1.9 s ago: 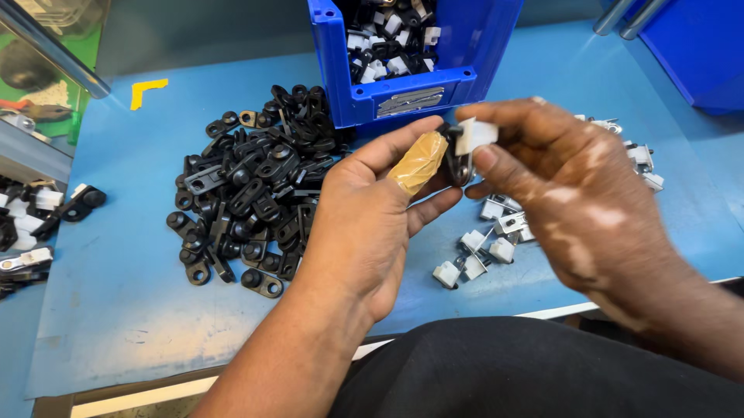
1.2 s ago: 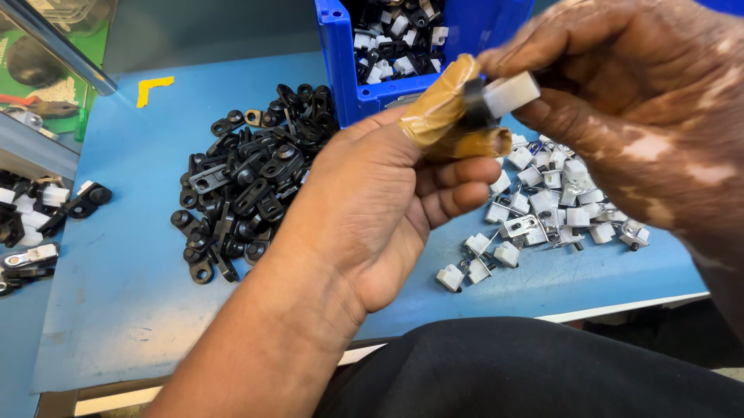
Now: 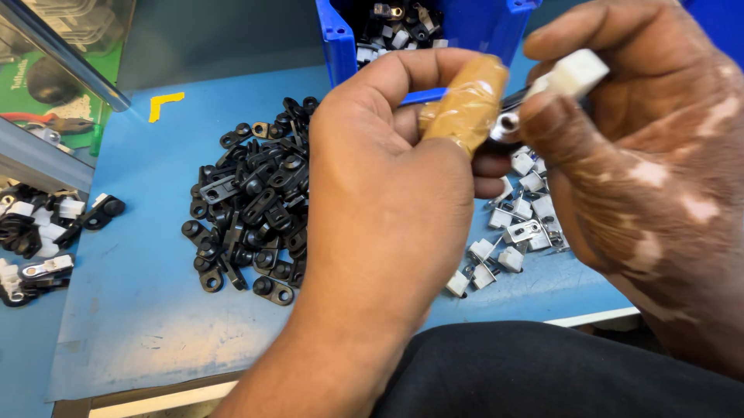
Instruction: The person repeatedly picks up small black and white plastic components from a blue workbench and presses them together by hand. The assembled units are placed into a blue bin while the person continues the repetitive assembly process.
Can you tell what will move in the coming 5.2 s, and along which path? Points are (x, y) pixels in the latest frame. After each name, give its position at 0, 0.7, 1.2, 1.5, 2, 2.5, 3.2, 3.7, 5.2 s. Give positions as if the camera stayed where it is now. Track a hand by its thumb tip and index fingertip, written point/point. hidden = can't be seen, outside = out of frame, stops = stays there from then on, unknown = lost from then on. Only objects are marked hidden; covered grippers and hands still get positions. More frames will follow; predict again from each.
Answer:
white plastic switch with metal bracket: (567, 79) (569, 74) (526, 131) (522, 149) (531, 122) hidden hidden hidden hidden
black oblong cover: (502, 130) (495, 96) (530, 84) (487, 169) (510, 102) hidden hidden hidden hidden
white plastic switch with metal bracket: hidden hidden hidden hidden hidden (494, 231) (459, 172) (506, 118) (609, 83)
black oblong cover: hidden hidden hidden hidden hidden hidden (428, 186) (497, 158) (539, 124)
left hand: (478, 95)/(485, 71) (458, 102)/(449, 71) (468, 130)/(492, 74) (464, 142)/(471, 76) (491, 67)/(493, 26) (379, 162)/(383, 144) (409, 182)/(423, 170) (477, 120)/(487, 112) (475, 139)/(468, 83)
right hand: (532, 106)/(546, 63) (516, 85)/(519, 63) (488, 165)/(555, 96) (495, 185)/(564, 112) (499, 174)/(574, 109) (487, 233)/(482, 196) (468, 189)/(455, 170) (517, 140)/(516, 103) (561, 125)/(569, 101)

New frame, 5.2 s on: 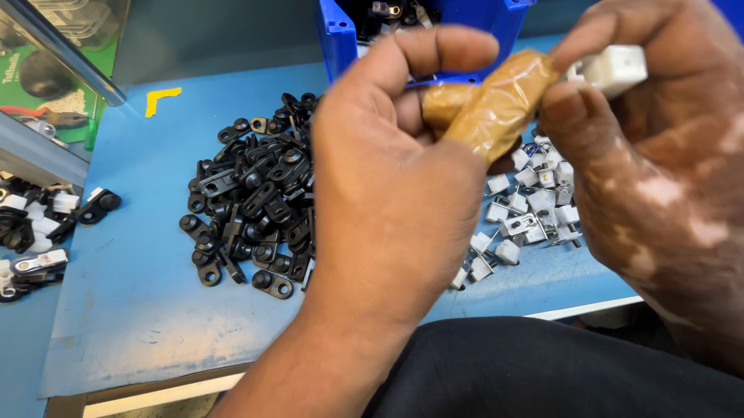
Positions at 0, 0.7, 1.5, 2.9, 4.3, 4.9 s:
white plastic switch with metal bracket: (610, 70) (589, 126) hidden hidden hidden hidden
black oblong cover: (544, 110) (539, 146) hidden hidden hidden hidden
pile of black oblong covers: (256, 195) (256, 195) (256, 195) (299, 217) (277, 193) (278, 209)
pile of white plastic switches: (532, 207) (532, 207) (532, 207) (570, 185) (553, 155) (503, 184)
left hand: (482, 125)/(475, 71) (542, 91)/(527, 15) (419, 211)/(421, 178) (334, 136)/(330, 125) (400, 141)/(405, 119) (320, 193)/(311, 167)
right hand: (566, 109)/(572, 88) (540, 158)/(617, 57) (535, 255)/(536, 215) (448, 248)/(449, 217) (461, 139)/(463, 125) (583, 135)/(584, 128)

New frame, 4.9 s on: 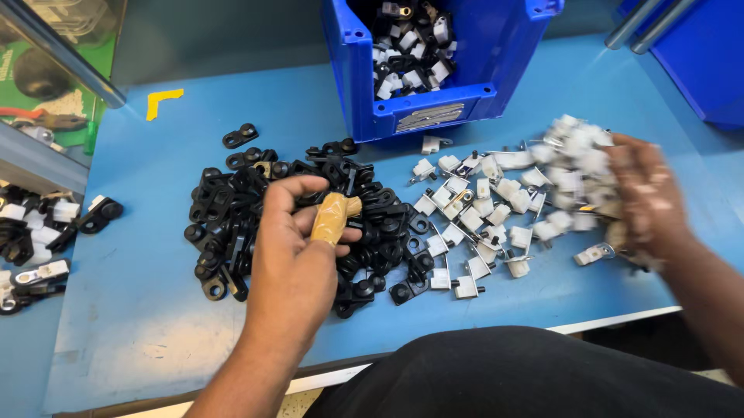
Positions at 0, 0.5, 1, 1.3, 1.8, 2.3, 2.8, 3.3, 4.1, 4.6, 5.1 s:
white plastic switch with metal bracket: hidden hidden hidden hidden (446, 202) (477, 189) (505, 168) (509, 167) (556, 145) (590, 132) (630, 120)
black oblong cover: hidden hidden hidden hidden hidden hidden (422, 209) (489, 192) (543, 186) (551, 180) (561, 128)
pile of white plastic switches: (523, 200) (492, 205) (495, 207) (473, 207) (527, 239) stops
left hand: (338, 211)/(328, 183) (407, 217)/(401, 197) (425, 271)/(417, 254) (376, 264)/(378, 233) (331, 216)/(336, 186) (382, 164)/(383, 143) (399, 196)/(407, 184) (451, 169)/(470, 178) (541, 165)/(534, 113) (516, 158)/(510, 134) (540, 123)/(523, 81)
right hand: (607, 150)/(604, 141) (541, 102)/(560, 93) (610, 168)/(628, 149) (535, 200)/(547, 184) (443, 220)/(454, 199) (470, 201)/(472, 188) (502, 183)/(508, 162) (520, 179)/(512, 152) (571, 165)/(563, 125) (588, 161)/(610, 122) (604, 131)/(594, 124)

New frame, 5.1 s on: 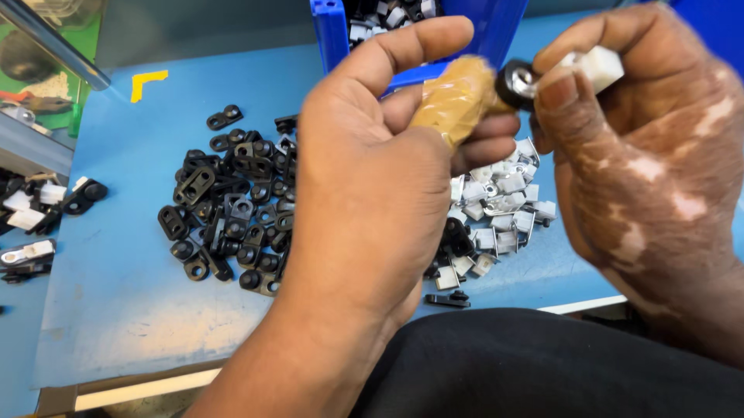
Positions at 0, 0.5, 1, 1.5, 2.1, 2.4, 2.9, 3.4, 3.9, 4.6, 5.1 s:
white plastic switch with metal bracket: (587, 72) (545, 100) (561, 127) (544, 116) (548, 129) (554, 114) (438, 33) hidden hidden hidden hidden
black oblong cover: (516, 85) (509, 113) (570, 80) (528, 98) (543, 96) (540, 89) hidden hidden hidden hidden hidden
white plastic switch with metal bracket: hidden hidden hidden hidden hidden (551, 206) (551, 206) (555, 209) (558, 136) (518, 118) (519, 81)
black oblong cover: hidden hidden hidden hidden hidden hidden hidden hidden (423, 171) (470, 113) (512, 127)
left hand: (493, 79)/(479, 35) (486, 76)/(490, 7) (482, 155)/(494, 81) (484, 114)/(483, 66) (495, 161)/(515, 148) (470, 127)/(493, 136) (459, 210)/(446, 193) (451, 182)/(438, 173) (449, 170)/(449, 155) (431, 133)/(476, 142) (491, 120)/(496, 73)
right hand: (556, 83)/(552, 80) (545, 130)/(582, 66) (533, 171)/(605, 99) (513, 151)/(582, 92) (511, 159)/(575, 89) (522, 162)/(580, 95) (528, 107)/(560, 30) (546, 221)/(559, 209) (577, 131)/(578, 124) (529, 139)/(529, 99) (535, 94)/(520, 79)

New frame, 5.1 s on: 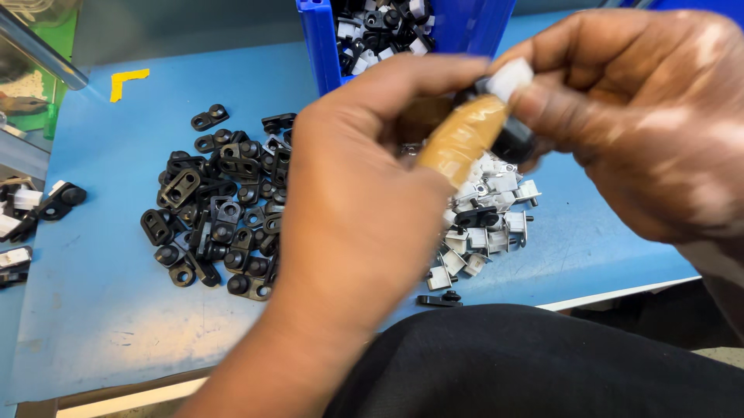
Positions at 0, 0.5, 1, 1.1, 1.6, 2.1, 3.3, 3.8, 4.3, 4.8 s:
white plastic switch with metal bracket: (509, 80) (530, 79) (602, 74) (601, 54) (536, 84) (567, 108) hidden hidden hidden hidden
black oblong cover: (502, 128) (490, 143) (529, 117) (526, 95) (492, 126) (541, 74) hidden hidden hidden hidden
white plastic switch with metal bracket: hidden hidden hidden hidden hidden hidden (521, 232) (527, 180) (515, 134) (540, 92)
black oblong cover: (439, 300) (439, 300) (439, 300) (439, 300) (439, 300) (439, 300) (457, 229) (406, 160) (494, 172) (525, 145)
left hand: (481, 121)/(485, 72) (509, 68)/(514, 3) (495, 73)/(492, 43) (503, 62)/(499, 30) (479, 74)/(469, 2) (506, 92)/(511, 25) (436, 247)/(448, 223) (397, 189)/(392, 165) (451, 133)/(472, 138) (480, 135)/(493, 111)
right hand: (525, 93)/(509, 78) (511, 115)/(543, 56) (557, 117)/(568, 76) (579, 105)/(575, 98) (512, 113)/(532, 77) (534, 153)/(609, 75) (494, 255)/(504, 218) (523, 193)/(536, 179) (525, 157)/(543, 112) (548, 114)/(547, 64)

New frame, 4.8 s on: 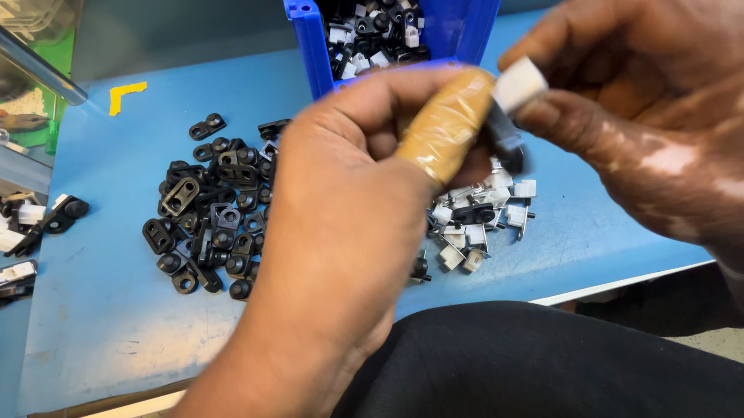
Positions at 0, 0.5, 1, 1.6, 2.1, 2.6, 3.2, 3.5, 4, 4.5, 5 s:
white plastic switch with metal bracket: (518, 86) (504, 99) (517, 80) (565, 54) (605, 23) (564, 80) (599, 50) (555, 49) (545, 95) (514, 102) (535, 88)
left hand: (462, 129)/(474, 106) (480, 113)/(468, 91) (473, 90)/(470, 43) (500, 81)/(501, 48) (477, 63)/(461, 27) (497, 70)/(498, 15) (484, 69)/outside (472, 61)/outside (472, 122)/(490, 16) (430, 59)/(459, 12) (484, 96)/(489, 53)
right hand: (527, 107)/(523, 59) (480, 138)/(509, 70) (523, 103)/(558, 76) (544, 113)/(573, 78) (546, 59)/(556, 57) (529, 107)/(560, 45) (511, 63)/(545, 29) (523, 95)/(553, 41) (490, 161)/(578, 48) (511, 154)/(545, 87) (518, 109)/(515, 69)

